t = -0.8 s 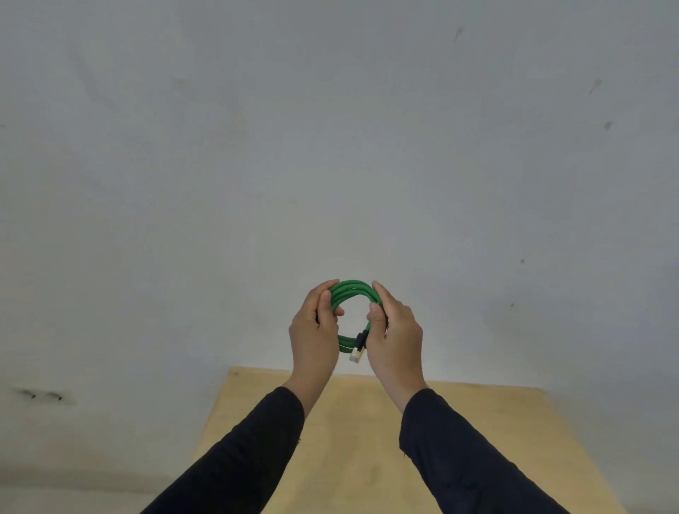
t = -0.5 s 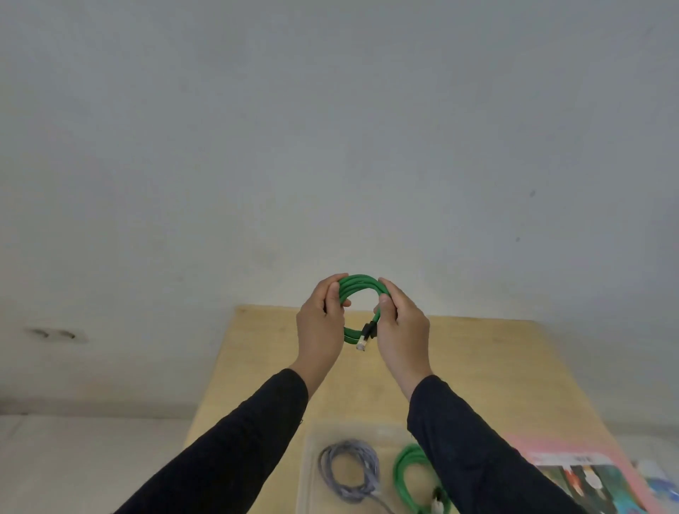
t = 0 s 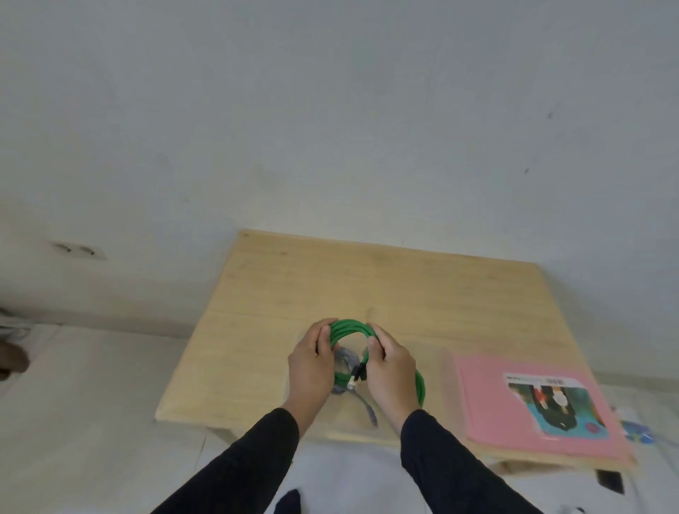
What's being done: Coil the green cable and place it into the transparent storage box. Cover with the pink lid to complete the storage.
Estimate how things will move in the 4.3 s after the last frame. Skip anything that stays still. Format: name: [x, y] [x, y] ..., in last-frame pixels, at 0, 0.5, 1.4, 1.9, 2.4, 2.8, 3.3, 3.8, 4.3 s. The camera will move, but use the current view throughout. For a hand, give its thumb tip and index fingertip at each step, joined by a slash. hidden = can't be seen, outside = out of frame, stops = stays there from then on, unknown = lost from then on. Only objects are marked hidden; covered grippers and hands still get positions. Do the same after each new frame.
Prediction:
coiled green cable: [349, 352] [345, 381] [353, 386] [353, 386] [353, 386] [353, 386] [353, 386] hidden hidden
pink lid with picture sticker: [536, 405] [536, 405] [536, 405] [536, 405] [532, 404] [552, 399] [545, 348] [381, 382] [374, 380]
left hand: [323, 326]/[339, 321] [321, 352]/[328, 348] [355, 355]/[347, 347] [512, 383]/[503, 370] [484, 421]/[464, 398] [504, 403]/[480, 378] [485, 351]/[463, 327] [313, 385]/[298, 360] [305, 382]/[295, 357]
right hand: [373, 335]/[368, 319] [359, 365]/[364, 348] [383, 373]/[385, 353] [554, 388]/[550, 369] [602, 426]/[603, 407] [620, 421]/[622, 402] [622, 374]/[627, 353] [452, 408]/[461, 385] [443, 406]/[453, 385]

